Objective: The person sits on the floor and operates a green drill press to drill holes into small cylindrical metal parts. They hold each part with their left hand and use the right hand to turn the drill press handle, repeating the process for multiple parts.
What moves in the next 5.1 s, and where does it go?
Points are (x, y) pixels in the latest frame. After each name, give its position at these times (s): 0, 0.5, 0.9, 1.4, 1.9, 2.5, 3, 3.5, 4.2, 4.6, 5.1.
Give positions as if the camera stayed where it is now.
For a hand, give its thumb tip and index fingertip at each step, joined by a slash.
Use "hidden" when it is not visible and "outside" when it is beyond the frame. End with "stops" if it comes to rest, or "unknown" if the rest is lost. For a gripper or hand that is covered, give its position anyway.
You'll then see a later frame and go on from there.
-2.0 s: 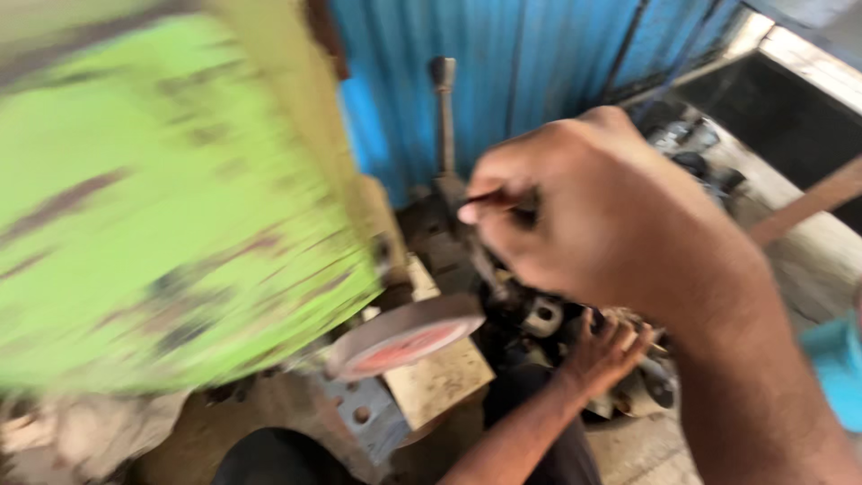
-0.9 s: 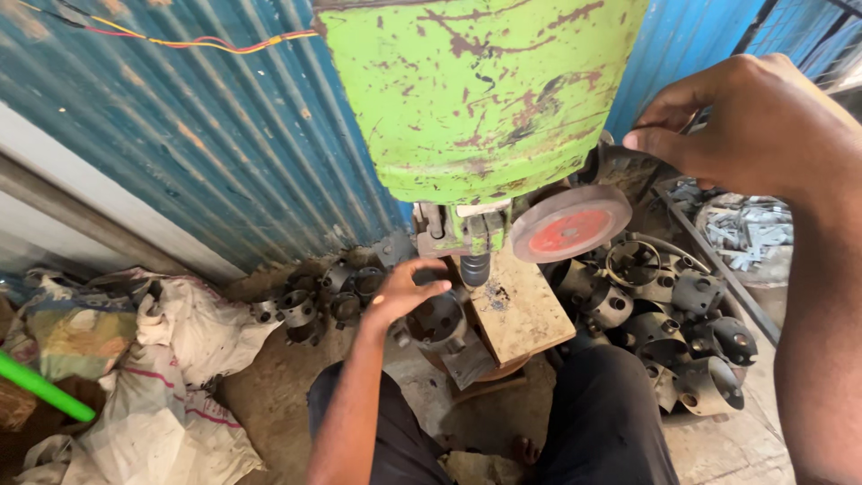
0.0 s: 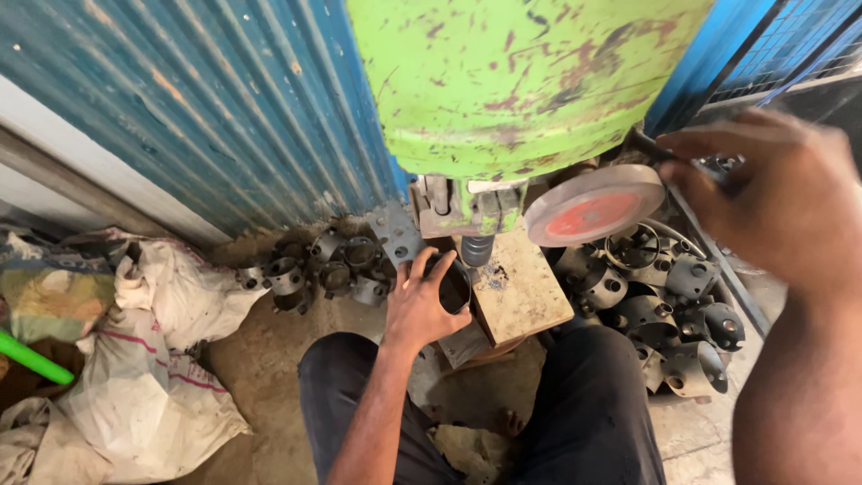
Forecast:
right hand: (669, 168)/(669, 141) (660, 222)/(655, 152) (653, 219)/(625, 202) (631, 217)/(620, 208) (633, 217)/(621, 204) (627, 211)/(609, 223) (625, 205)/(610, 217) (627, 209)/(609, 221) (623, 205)/(607, 218) (626, 206)/(610, 220) (734, 139)/(710, 142)

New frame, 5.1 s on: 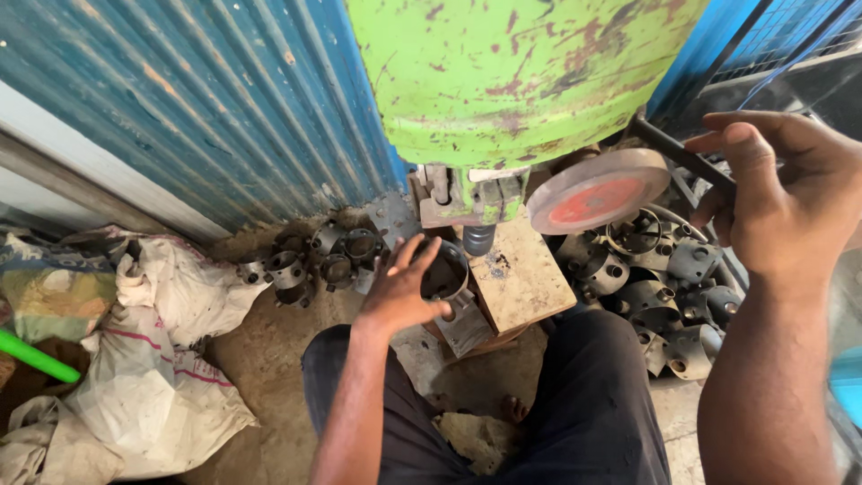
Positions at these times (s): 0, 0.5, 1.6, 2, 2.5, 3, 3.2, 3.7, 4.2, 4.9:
left hand: (458, 314)/(441, 233) (463, 293)/(429, 235) stops
right hand: (739, 120)/(714, 123) (687, 176)/(683, 146) (666, 181)/(640, 141) (640, 197)/(625, 212) (670, 188)/(650, 171) (664, 180)/(632, 168) (663, 183)/(633, 170) (638, 192)/(625, 207) (661, 183)/(640, 187) (627, 191)/(615, 212)

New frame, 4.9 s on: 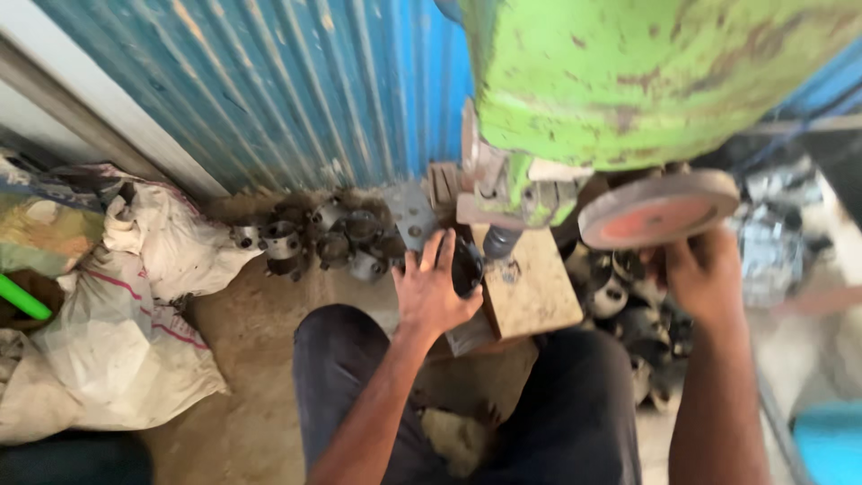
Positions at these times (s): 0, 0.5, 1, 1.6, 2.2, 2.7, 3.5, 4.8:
left hand: (479, 290)/(450, 227) (485, 294)/(454, 232) (479, 295)/(461, 230) (477, 294)/(464, 232) (479, 293)/(467, 232) (478, 293)/(469, 232) (485, 285)/(452, 230) (479, 292)/(453, 223)
right hand: (670, 216)/(652, 236) (662, 220)/(652, 225) (661, 217)/(645, 247) (669, 216)/(648, 241) (670, 215)/(650, 244) (669, 219)/(647, 246) outside/(822, 165) (714, 228)/(699, 209)

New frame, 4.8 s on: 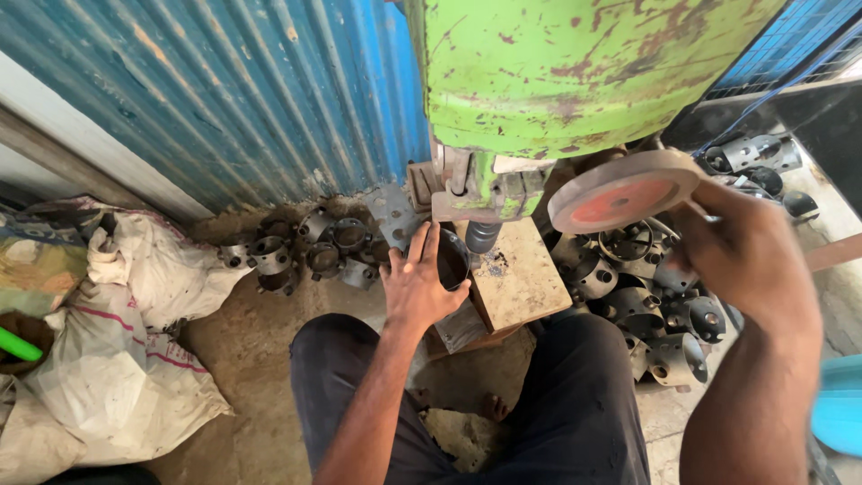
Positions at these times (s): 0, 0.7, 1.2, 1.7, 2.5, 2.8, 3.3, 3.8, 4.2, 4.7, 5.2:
right hand: (680, 204)/(664, 188) (692, 205)/(637, 126) (649, 195)/(625, 161) (646, 202)/(628, 193) (645, 196)/(630, 200) (645, 191)/(632, 190) (640, 189)/(627, 191) (639, 187)/(632, 167) (639, 187)/(627, 193) (645, 190)/(629, 197) (644, 192)/(626, 203)

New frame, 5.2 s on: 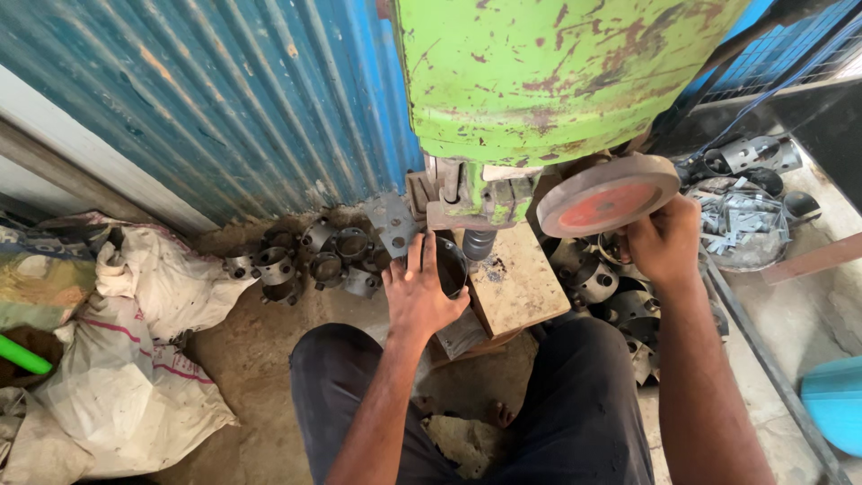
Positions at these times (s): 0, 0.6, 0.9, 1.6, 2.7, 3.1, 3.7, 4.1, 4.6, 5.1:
left hand: (463, 291)/(426, 231) (462, 292)/(425, 231) (463, 291)/(426, 232) (467, 285)/(425, 227) (460, 295)/(446, 235) stops
right hand: (634, 197)/(617, 209) (637, 196)/(615, 208) (635, 197)/(614, 210) (703, 189)/(690, 166) (708, 107)/(716, 88) (682, 183)/(682, 140) (671, 204)/(664, 178) (668, 199)/(663, 174) (638, 213)/(624, 202) (628, 184)/(620, 160)

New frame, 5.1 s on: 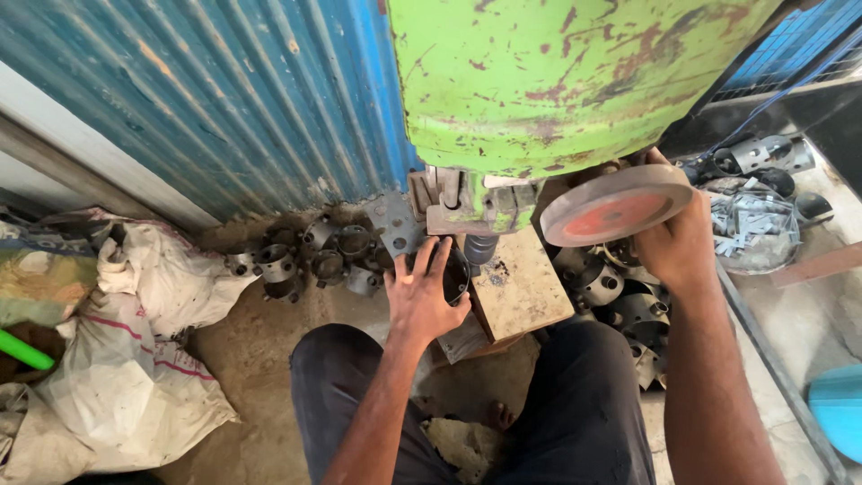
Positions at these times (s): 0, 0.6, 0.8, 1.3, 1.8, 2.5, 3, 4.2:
right hand: (637, 190)/(630, 165) (636, 189)/(636, 155) (638, 189)/(642, 153) (639, 187)/(641, 147) (640, 192)/(637, 157) (647, 190)/(630, 162) (642, 188)/(638, 154) (627, 186)/(640, 156)

